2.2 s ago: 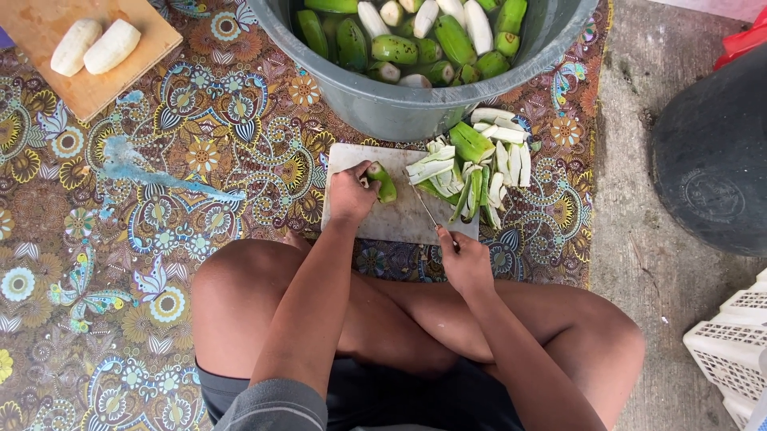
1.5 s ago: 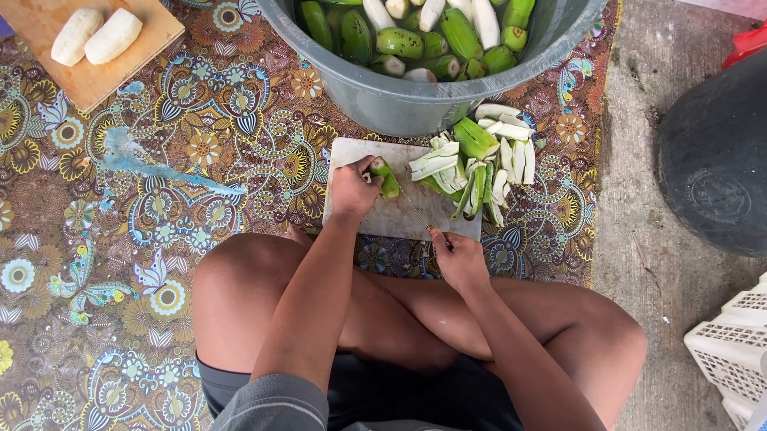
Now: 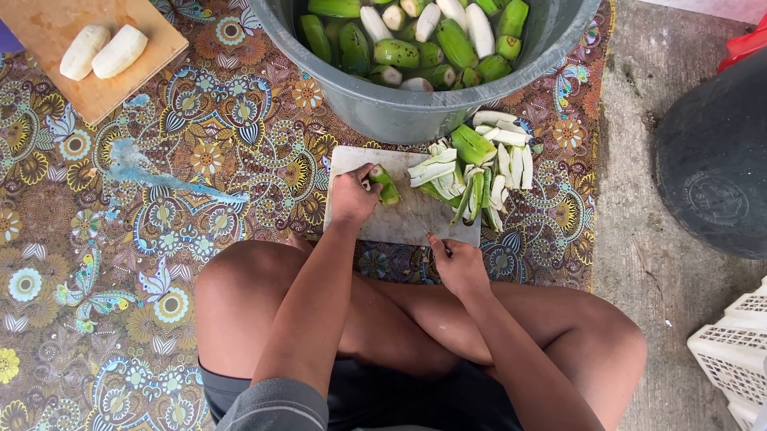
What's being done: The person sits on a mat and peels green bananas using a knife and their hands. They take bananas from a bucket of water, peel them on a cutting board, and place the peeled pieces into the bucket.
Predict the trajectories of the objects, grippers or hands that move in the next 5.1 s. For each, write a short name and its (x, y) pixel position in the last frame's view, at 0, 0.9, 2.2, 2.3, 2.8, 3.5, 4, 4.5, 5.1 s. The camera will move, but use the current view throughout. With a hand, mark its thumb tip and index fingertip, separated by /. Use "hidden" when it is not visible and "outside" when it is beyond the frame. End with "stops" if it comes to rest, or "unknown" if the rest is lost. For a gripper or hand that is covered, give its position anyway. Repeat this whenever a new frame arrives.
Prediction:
knife with wooden handle: (430, 232) (429, 222) (418, 174) stops
green banana with white flesh: (383, 184) (381, 184) (445, 208) (443, 209) (436, 221) (441, 215) (447, 205) (453, 203) (448, 208)
left hand: (376, 190)/(371, 168) (377, 187)/(373, 172) (440, 196)/(444, 184) (435, 196)/(442, 188) (428, 187)/(431, 217) (427, 203)/(435, 204) (444, 205)/(445, 190) (436, 204)/(445, 200) (432, 186)/(432, 225)
right hand: (436, 240)/(433, 247) (440, 242)/(450, 239) (457, 203)/(453, 181) (453, 205)/(451, 184) (455, 212)/(444, 194) (446, 212)/(443, 194) (464, 205)/(455, 188) (469, 200)/(461, 181) (471, 201)/(459, 184)

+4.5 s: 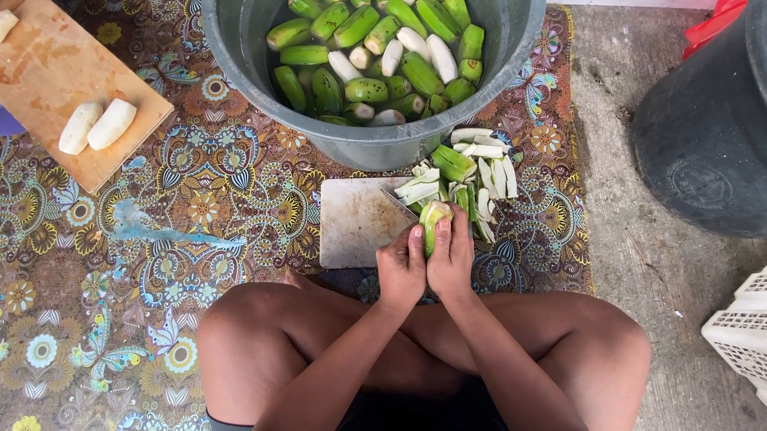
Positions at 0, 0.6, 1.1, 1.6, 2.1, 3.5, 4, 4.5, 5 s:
green banana with white flesh: (434, 225) (429, 230) (432, 235) (435, 233) (432, 229) (434, 233) (429, 237) (428, 248) (426, 252)
strip of banana peel: hidden hidden (415, 225) (411, 234) (410, 227) (412, 233) (409, 239) (424, 272) (425, 276)
left hand: (417, 228)/(427, 223) (410, 212)/(417, 248) (436, 252)/(433, 236) (431, 255)/(428, 240) (432, 260)/(435, 239) (434, 266)/(434, 246) (433, 257)/(438, 267) (426, 259)/(421, 214) (417, 259)/(423, 221)
right hand: (448, 221)/(440, 203) (450, 221)/(439, 206) (448, 219)/(429, 209) (449, 207)/(425, 196) (449, 215)/(431, 204) (452, 220)/(435, 209) (454, 220)/(434, 212) (434, 223)/(416, 224) (427, 231)/(413, 227)

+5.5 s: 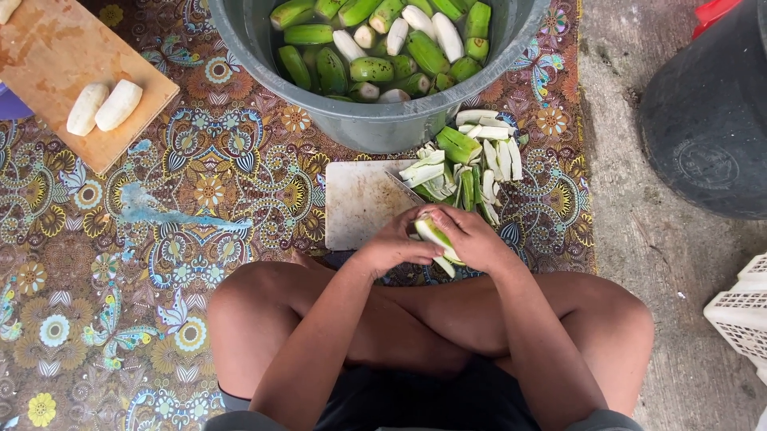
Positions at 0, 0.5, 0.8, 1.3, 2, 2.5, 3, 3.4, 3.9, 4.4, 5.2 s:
green banana with white flesh: (436, 236) (429, 238) (426, 228) (440, 206) (428, 205) (428, 210) (421, 215) (419, 214) (422, 210) (416, 218) (418, 219)
strip of banana peel: (442, 263) (437, 264) (420, 252) (421, 210) (410, 214) (413, 225) (403, 233) (399, 234) (416, 240) (421, 244) (423, 247)
left hand: (442, 255)/(439, 209) (434, 256)/(433, 223) (423, 242)/(420, 217) (413, 202)/(391, 192) (431, 237)/(417, 196) (424, 229)/(424, 196) (417, 231)/(423, 200) (413, 232)/(414, 204) (424, 226)/(420, 197) (411, 227)/(416, 203) (419, 235)/(422, 217)
right hand: (432, 205)/(418, 211) (426, 217)/(413, 212) (418, 198)/(409, 200) (434, 195)/(438, 189) (433, 192)/(428, 187) (435, 194)/(427, 189) (424, 199)/(418, 205) (417, 198)/(412, 203) (414, 205)/(413, 189) (418, 199)/(408, 203) (428, 197)/(419, 209)

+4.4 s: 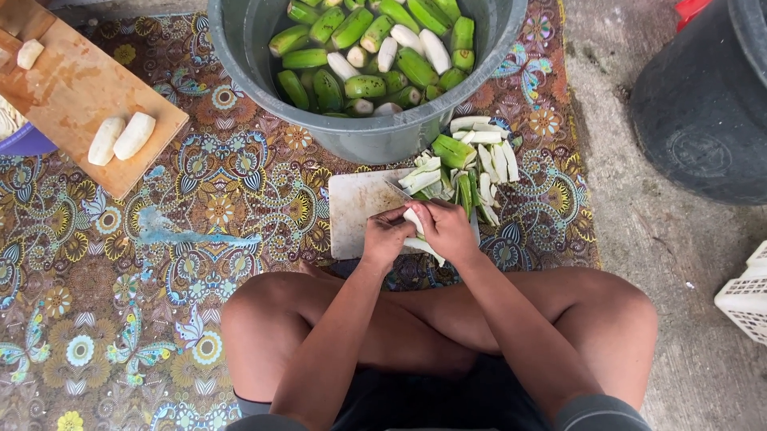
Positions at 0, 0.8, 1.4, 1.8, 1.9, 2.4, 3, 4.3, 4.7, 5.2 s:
green banana with white flesh: (416, 223) (419, 223) (447, 203) (429, 206) (428, 205) (438, 202) (452, 200) (421, 215) (449, 200) (441, 202)
strip of banana peel: (423, 248) (425, 250) (429, 195) hidden hidden hidden hidden hidden hidden hidden
split piece of banana peel: hidden hidden hidden (403, 202) (402, 201) (409, 200) (418, 195) (417, 250) (416, 218) (407, 213)
left hand: (413, 232)/(417, 208) (421, 239)/(423, 221) (438, 211)/(414, 216) (410, 210)/(392, 206) (408, 209)/(391, 208) (405, 210)/(390, 208) (437, 219)/(411, 185) (420, 216)/(422, 205) (404, 191)/(387, 191) (426, 215)/(399, 200)
right hand: (416, 204)/(407, 208) (426, 201)/(419, 214) (461, 175)/(453, 186) (443, 192)/(435, 187) (439, 194)/(435, 187) (453, 184)/(441, 185) (450, 173)/(454, 173) (427, 203)/(418, 201) (446, 188)/(444, 189) (446, 192)/(443, 188)

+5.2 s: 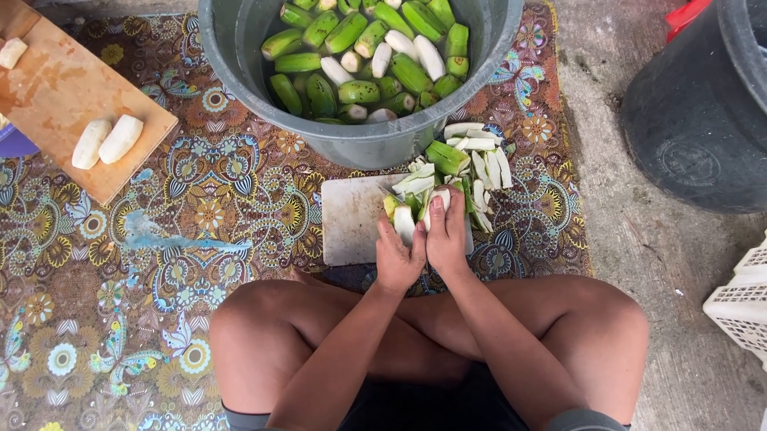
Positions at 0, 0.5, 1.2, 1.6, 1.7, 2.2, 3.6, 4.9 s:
green banana with white flesh: (435, 208) (433, 212) (426, 214) (420, 225) (419, 227) (421, 228) (411, 240) (442, 209)
split piece of banana peel: (400, 219) (380, 192) stops
left hand: (420, 222)/(392, 206) (394, 200)/(373, 188) (423, 214)/(415, 186) (412, 218)/(413, 195) (410, 218)/(413, 196) (424, 229)/(418, 203) (403, 225)/(409, 216) (422, 215)/(427, 214)
right hand: (440, 199)/(437, 194) (449, 189)/(436, 184) (428, 201)/(422, 184) (415, 209)/(409, 196) (413, 211)/(408, 198) (419, 206)/(410, 200) (417, 220)/(404, 212) (467, 186)/(447, 182)

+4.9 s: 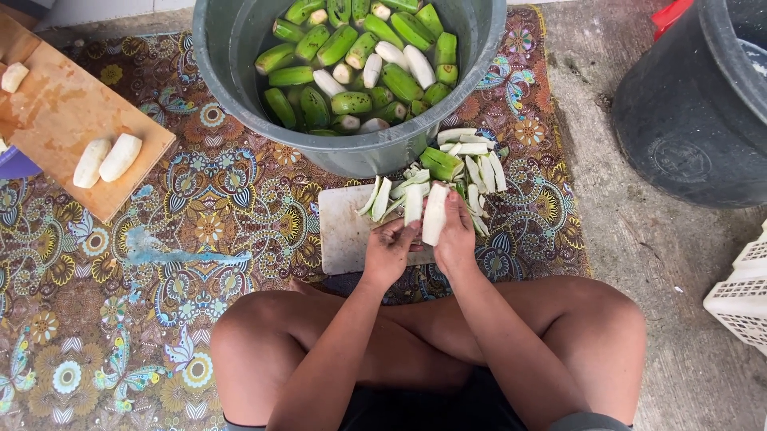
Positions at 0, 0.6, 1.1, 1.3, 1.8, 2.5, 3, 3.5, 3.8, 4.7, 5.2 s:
green banana with white flesh: (435, 214) (481, 196) (356, 72) (325, 54) (332, 85) (327, 73) stops
green banana with dark spots: hidden hidden hidden hidden hidden hidden hidden (423, 8) (418, 66) (337, 198) (342, 192)
left hand: (416, 221)/(421, 219) (426, 210)/(410, 196) (365, 11)/(360, 28) (344, 69)/(327, 67) (347, 80)/(333, 82) outside/(294, 22) (343, 59)/(326, 61) (328, 4)/(321, 24) (363, 77)/(355, 65) (357, 218)/(345, 199) (350, 190)/(328, 193)
right hand: (458, 190)/(439, 188) (482, 185)/(488, 178) (397, 1)/(387, 7) (410, 67)/(423, 61) (397, 66)/(397, 56) (393, 98)/(404, 84) (372, 78)/(399, 65) outside (408, 45)/(432, 28) (390, 208)/(370, 197) (390, 196)/(376, 196)

